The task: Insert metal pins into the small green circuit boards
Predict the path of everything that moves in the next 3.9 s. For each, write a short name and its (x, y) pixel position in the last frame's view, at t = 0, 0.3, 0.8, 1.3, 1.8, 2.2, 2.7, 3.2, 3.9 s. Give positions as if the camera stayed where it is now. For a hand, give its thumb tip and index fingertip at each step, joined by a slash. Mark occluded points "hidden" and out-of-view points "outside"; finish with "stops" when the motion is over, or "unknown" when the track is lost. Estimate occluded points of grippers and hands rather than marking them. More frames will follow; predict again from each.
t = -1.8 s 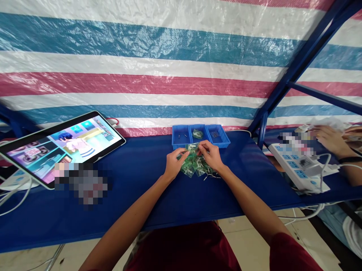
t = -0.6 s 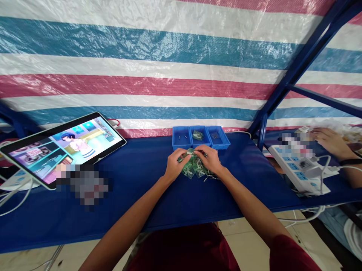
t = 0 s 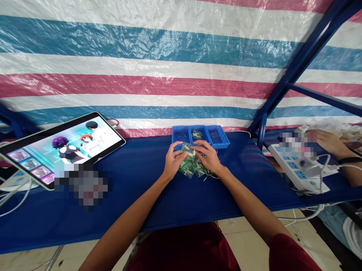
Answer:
left hand: (188, 152)/(182, 144) (185, 152)/(186, 151) (188, 153)/(185, 149) (189, 154)/(189, 151) (187, 152)/(187, 152) (188, 152)/(188, 155) (188, 154)/(187, 150) (185, 151)/(182, 147) (185, 152)/(184, 150)

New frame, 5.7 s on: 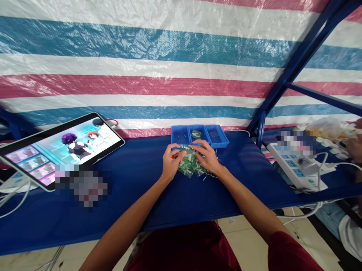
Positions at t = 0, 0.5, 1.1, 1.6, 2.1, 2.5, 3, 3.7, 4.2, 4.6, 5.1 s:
thin metal pin: hidden hidden hidden hidden hidden hidden (202, 143) (196, 146) (193, 150) stops
left hand: (186, 152)/(179, 149) (187, 153)/(188, 151) (180, 149)/(183, 153) (183, 151)/(184, 153) (184, 152)/(185, 154) (185, 152)/(185, 154) (185, 152)/(183, 156) (184, 151)/(183, 157) (186, 153)/(185, 148) stops
right hand: (197, 151)/(188, 147) (196, 151)/(191, 151) (194, 149)/(195, 152) (202, 147)/(203, 148) (202, 155)/(202, 157) (202, 156)/(201, 157) (202, 143)/(201, 145) (198, 144)/(198, 146) (196, 148)/(198, 148) (194, 151)/(196, 151) (193, 151)/(195, 151)

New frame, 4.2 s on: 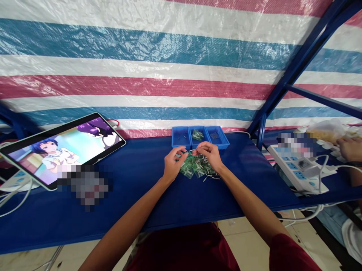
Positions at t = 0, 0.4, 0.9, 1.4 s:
right hand: (197, 149)/(199, 149) (195, 151)/(197, 152) (194, 152)/(196, 152) (193, 154)/(192, 153)

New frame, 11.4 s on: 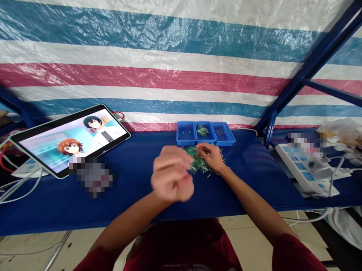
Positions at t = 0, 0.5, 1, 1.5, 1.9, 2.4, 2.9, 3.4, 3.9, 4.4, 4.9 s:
right hand: (197, 150)/(195, 149) (199, 147)/(196, 147) (201, 139)/(198, 141) (201, 146)/(198, 147) (197, 142)/(200, 150) (197, 146)/(200, 157) (196, 148)/(194, 146) (197, 148)/(194, 150) (197, 148)/(195, 149) (196, 148)/(192, 150) (198, 145)/(195, 146)

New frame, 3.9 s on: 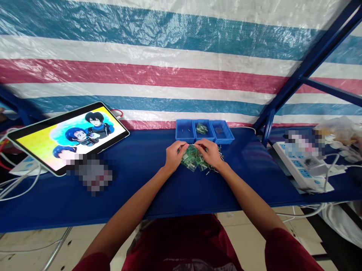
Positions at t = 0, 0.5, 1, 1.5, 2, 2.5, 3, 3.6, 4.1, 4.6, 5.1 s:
left hand: (188, 145)/(188, 147) (190, 146)/(188, 143) (186, 143)/(188, 141) (189, 146)/(186, 143) (189, 145)/(187, 143) (188, 145)/(187, 147) (187, 144)/(187, 147) (188, 145)/(189, 145) (185, 130)/(185, 130) (183, 152)/(185, 148) (183, 146)/(185, 147)

